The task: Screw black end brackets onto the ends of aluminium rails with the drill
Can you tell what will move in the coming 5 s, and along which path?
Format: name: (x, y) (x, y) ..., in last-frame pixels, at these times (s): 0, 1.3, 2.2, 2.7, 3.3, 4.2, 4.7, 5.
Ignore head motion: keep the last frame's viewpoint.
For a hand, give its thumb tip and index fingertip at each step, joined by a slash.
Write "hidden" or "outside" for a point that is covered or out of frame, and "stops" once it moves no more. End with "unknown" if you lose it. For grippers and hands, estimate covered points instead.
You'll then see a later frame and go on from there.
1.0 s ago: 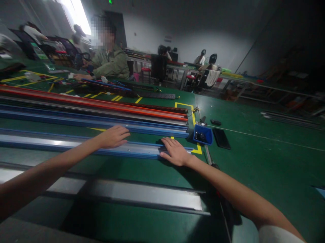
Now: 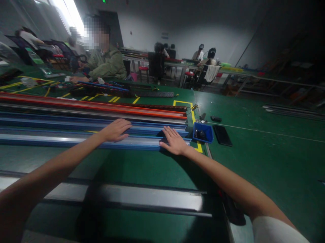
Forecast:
blue aluminium rail: (91, 140) (69, 133) (101, 137) stops
dark grey aluminium rail: (99, 193) (99, 193) (99, 193) (68, 192) (79, 171) (97, 156) (100, 157) (96, 157)
left hand: (128, 134)/(132, 128) (128, 128)/(131, 122) (130, 170)/(134, 157) (134, 197)/(128, 182) (128, 173)/(123, 166) (119, 152)/(116, 149) stops
right hand: (159, 144)/(162, 130) (157, 136)/(162, 125) (179, 122)/(177, 120) (188, 129)/(186, 128) (190, 129)/(188, 129) (205, 129)/(203, 129) (200, 135)/(199, 130) (202, 134)/(199, 131)

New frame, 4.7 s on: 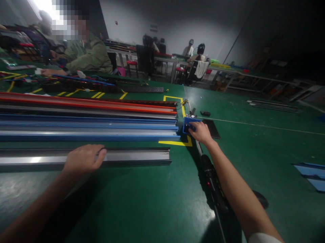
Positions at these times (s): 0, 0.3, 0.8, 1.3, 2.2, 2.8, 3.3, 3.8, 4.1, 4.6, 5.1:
dark grey aluminium rail: (81, 159) (76, 159) (66, 162) (59, 160) (75, 158) (78, 163) (75, 165) (73, 166) (72, 166) (76, 165) (81, 165)
black end bracket: hidden hidden (199, 124) (168, 146) (169, 151) (166, 156) (164, 156) (163, 160) (165, 153) (168, 156) (172, 143)
left hand: (104, 150)/(102, 148) (104, 149)/(103, 149) (100, 151)/(99, 150) (92, 151)/(93, 147) (164, 147)/(164, 148) (166, 149)/(167, 149) (167, 151)/(165, 153) (167, 150)/(165, 154) (165, 146)/(167, 147) (163, 149)/(168, 149) (169, 153)/(167, 153)
right hand: (190, 129)/(188, 124) (192, 128)/(189, 125) (196, 120)/(195, 118) (166, 144)/(168, 140) (168, 149)/(168, 144) (170, 153)/(168, 146) (168, 158)/(169, 156) (168, 156)/(169, 154) (168, 150)/(171, 148) (171, 151)/(173, 150) (174, 141)/(171, 141)

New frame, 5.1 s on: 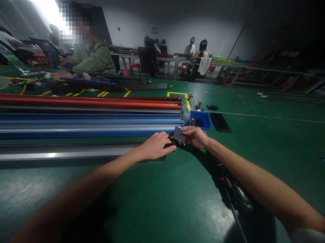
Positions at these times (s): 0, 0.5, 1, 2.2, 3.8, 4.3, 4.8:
dark grey aluminium rail: (81, 155) (83, 155) (81, 155) (87, 154) (63, 157) stops
black end bracket: (179, 135) (176, 135) (179, 137) (171, 138) (156, 157) stops
left hand: (176, 147)/(174, 147) (176, 143)/(175, 143) (174, 144)/(173, 146) (168, 144)/(167, 147) (177, 197)/(202, 180) unknown
right hand: (181, 134)/(178, 135) (178, 135)/(176, 135) (180, 136)/(176, 136) (175, 142)/(180, 138) outside unknown

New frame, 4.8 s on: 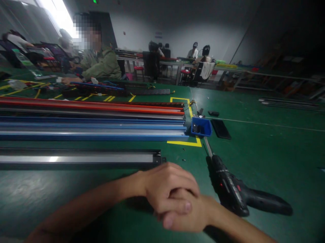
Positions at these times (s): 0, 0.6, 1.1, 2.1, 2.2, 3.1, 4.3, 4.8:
dark grey aluminium rail: (79, 159) (79, 159) (96, 158) (100, 157) (99, 157) (65, 162) stops
left hand: (189, 212)/(194, 198) (160, 156)/(163, 161) (164, 154)/(166, 160) (166, 156)/(166, 161) (166, 156)/(164, 161) (176, 168)/(180, 165) (167, 162)/(164, 164) (165, 163)/(162, 164)

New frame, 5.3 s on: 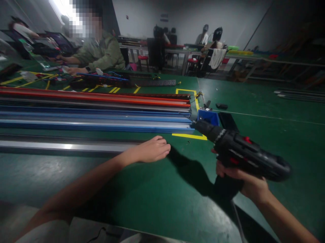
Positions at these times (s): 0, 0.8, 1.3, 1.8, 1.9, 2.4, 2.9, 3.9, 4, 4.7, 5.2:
black cordless drill: (228, 173) (207, 154) (209, 158) (210, 158) (210, 158) (207, 157) (209, 156) (209, 158) (208, 158) stops
left hand: (168, 153)/(166, 155) (160, 130)/(159, 132) (160, 130)/(158, 130) (161, 133)/(159, 132) (161, 133)/(159, 132) (161, 135)/(161, 133) (162, 132)/(161, 133) (161, 134)/(161, 133) (161, 134)/(161, 133) (161, 134)/(162, 133) (165, 139)/(164, 140)

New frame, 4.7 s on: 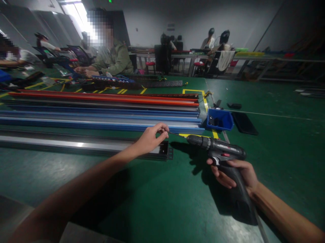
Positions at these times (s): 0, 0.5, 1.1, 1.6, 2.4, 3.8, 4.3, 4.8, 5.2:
dark grey aluminium rail: (85, 144) (85, 144) (85, 144) (85, 144) (85, 144) (74, 143) (73, 145) (76, 145) (79, 145)
black cordless drill: (225, 162) (224, 165) (226, 163) (227, 163) (231, 157) (227, 164) stops
left hand: (167, 133)/(168, 132) (172, 139)/(171, 140) (171, 135)/(172, 140) (159, 138)/(158, 139) (157, 151)/(158, 154) (161, 139)/(160, 143) (162, 141)/(162, 143) stops
right hand: (226, 162)/(211, 162) (229, 174)/(212, 168) (229, 172)/(214, 167) (232, 175)/(216, 166) (235, 168)/(218, 159) (233, 175)/(216, 168) (233, 175)/(215, 168) (230, 172)/(214, 169) (228, 166)/(215, 169)

